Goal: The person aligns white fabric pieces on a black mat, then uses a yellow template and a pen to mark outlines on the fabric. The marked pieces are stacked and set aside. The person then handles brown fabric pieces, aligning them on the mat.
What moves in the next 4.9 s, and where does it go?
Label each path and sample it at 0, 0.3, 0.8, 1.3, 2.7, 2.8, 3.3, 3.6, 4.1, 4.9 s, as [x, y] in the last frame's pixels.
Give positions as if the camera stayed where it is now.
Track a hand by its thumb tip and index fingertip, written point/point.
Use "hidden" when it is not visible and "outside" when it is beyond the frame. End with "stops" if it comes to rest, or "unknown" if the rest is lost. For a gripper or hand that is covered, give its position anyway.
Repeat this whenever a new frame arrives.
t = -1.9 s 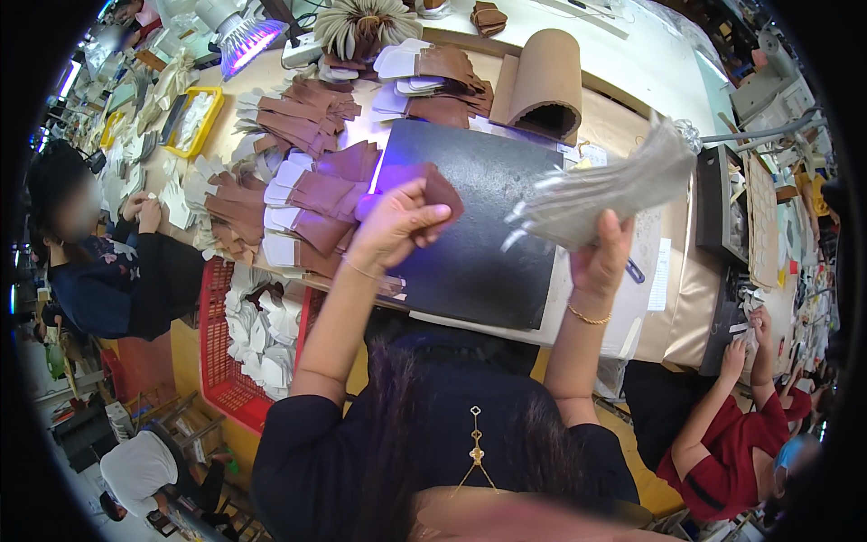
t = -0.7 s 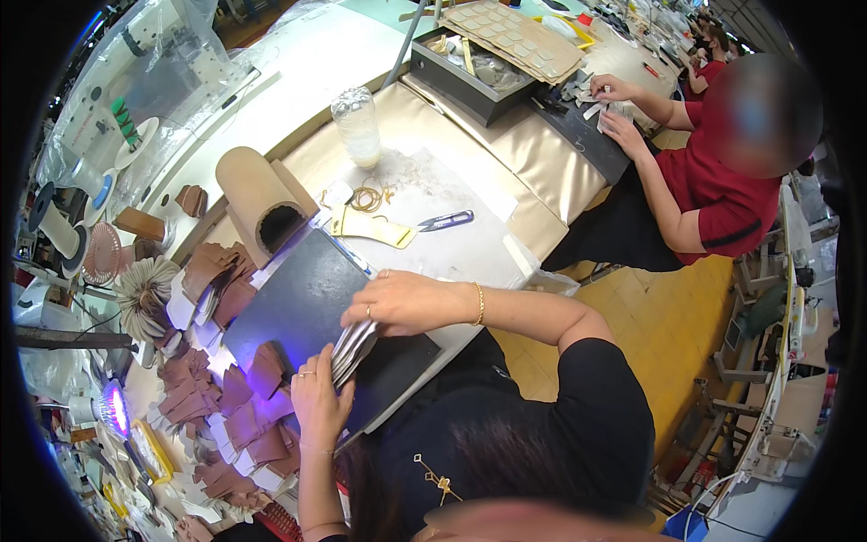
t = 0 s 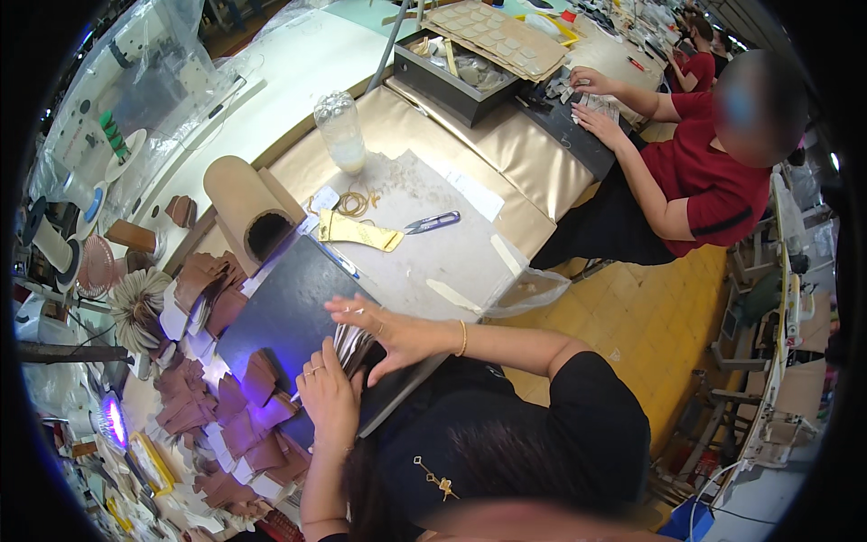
stack of white fabric pieces: [352, 347] [350, 347] [355, 345] [358, 363] [376, 357] [376, 352] [375, 352] [386, 347] [462, 276] [453, 271]
cardboard roll on flat base: [251, 210] [251, 210] [251, 210] [251, 210] [249, 208] [246, 203] [238, 190] [259, 237] [311, 323] [330, 331]
left hand: [362, 376]/[326, 342] [356, 374]/[330, 348] [363, 370]/[333, 337] [349, 396]/[326, 365] [239, 244]/[222, 195] [236, 243]/[219, 194] [225, 237]/[209, 181] [238, 309]/[224, 237] [315, 388]/[309, 333] [370, 379]/[349, 334]
right hand: [377, 384]/[329, 313] [371, 370]/[327, 310] [368, 368]/[328, 313] [377, 366]/[346, 328] [382, 342]/[367, 291] [383, 340]/[366, 292] [382, 338]/[367, 290] [393, 334]/[383, 281] [475, 267]/[480, 219] [292, 352]/[254, 345]

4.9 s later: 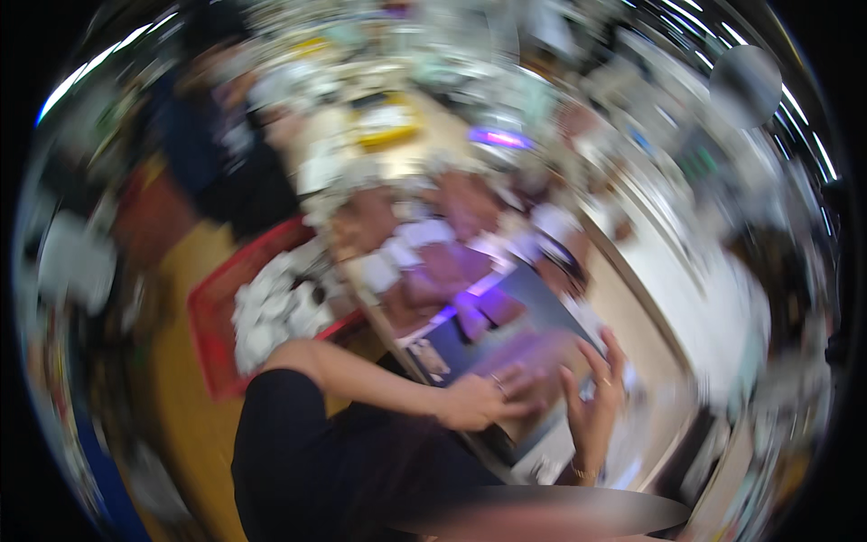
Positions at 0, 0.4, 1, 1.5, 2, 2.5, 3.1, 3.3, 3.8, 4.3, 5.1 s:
cardboard roll on flat base: [531, 379] [518, 362] hidden hidden hidden [528, 399] [511, 408] [509, 401] [508, 397] [510, 402] [499, 402]
left hand: [482, 409]/[536, 401] [517, 396]/[542, 374] [518, 364]/[532, 342] [523, 355]/[540, 335] [527, 393]/[550, 379] [482, 440]/[515, 404] [472, 427]/[491, 381] [477, 419]/[494, 371] [477, 411]/[489, 367] [477, 414]/[498, 382] [466, 417]/[482, 382]
right hand: [560, 370]/[576, 341] [425, 332]/[399, 324] [437, 379]/[389, 373] [438, 370]/[408, 332] [428, 375]/[396, 346] [400, 344]/[398, 331] [438, 221]/[446, 224] [436, 211]/[443, 214] [437, 210]/[441, 212] [433, 230]/[436, 232] [426, 239]/[430, 240]

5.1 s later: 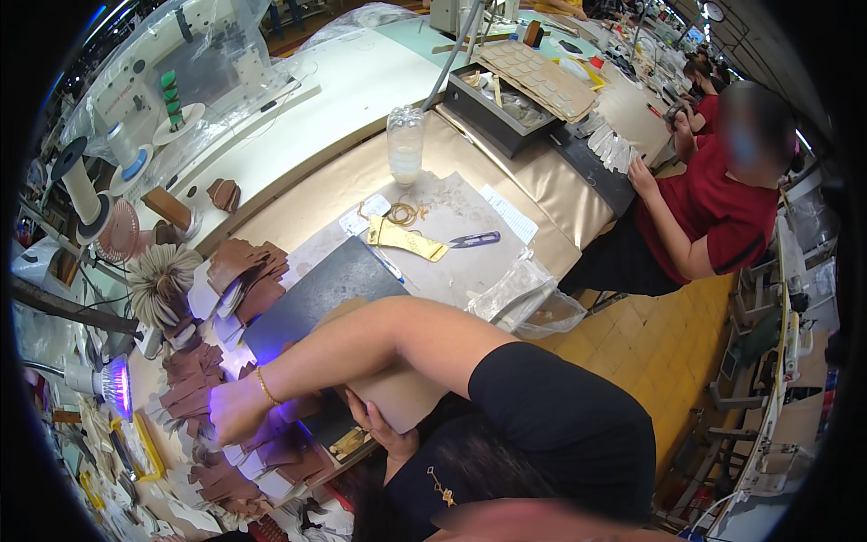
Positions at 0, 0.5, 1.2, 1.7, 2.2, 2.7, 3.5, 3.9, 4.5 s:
cardboard roll on flat base: [389, 379] [392, 379] [368, 364] stops
white fabric piece: hidden hidden hidden hidden [513, 270] [545, 275] [482, 255] [494, 239] [457, 311]
brown leather piece with white end: hidden hidden hidden hidden hidden [209, 284] [218, 272] [230, 252] [386, 396]
left hand: [408, 407]/[367, 400] [424, 400]/[378, 393] [407, 399]/[362, 386] [387, 446]/[328, 428] [278, 456]/[243, 449] [214, 408]/[204, 398] [215, 291]/[206, 287] [227, 257]/[230, 256] [379, 402]/[380, 404]
right hand: [234, 440]/[235, 433] [300, 374]/[275, 355] [410, 316]/[389, 293] [506, 302]/[492, 286] [514, 291]/[508, 287] [517, 274]/[515, 267] [488, 274]/[475, 248] [501, 244]/[492, 242] [453, 308]/[453, 305]

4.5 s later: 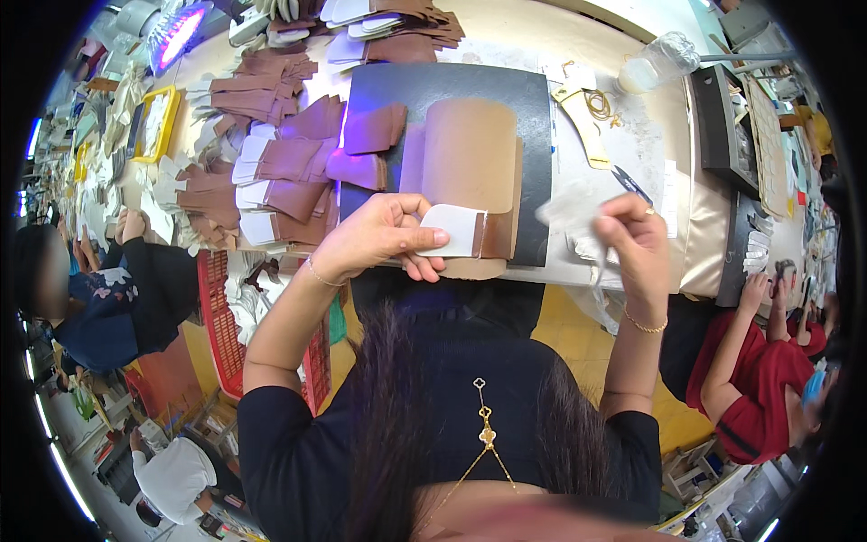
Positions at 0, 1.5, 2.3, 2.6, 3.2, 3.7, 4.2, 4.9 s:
white fabric piece: [576, 224] [477, 239] [505, 223] [462, 236] [455, 75] [452, 84] stops
brown leather piece with white end: [469, 233] [462, 252] [462, 252] [462, 252] hidden hidden hidden hidden
white fabric piece: hidden hidden hidden hidden hidden [603, 243] [632, 238] [663, 243]
brown leather piece with white end: hidden hidden hidden [378, 3] [378, 3] [378, 3] [387, 3] outside
left hand: [447, 231]/[440, 234] [417, 224]/[422, 240] [416, 228]/[422, 237] [421, 225]/[424, 241] [412, 60]/[403, 67] [345, 29]/[331, 24] [369, 12]/[355, 8] outside/[388, 0]
right hand: [597, 220]/[597, 217] [508, 239]/[517, 222] [415, 314]/[398, 242] [504, 282]/[518, 202] [614, 250]/[619, 230] [612, 255]/[616, 249] [643, 244]/[647, 246] [672, 235]/[676, 233]

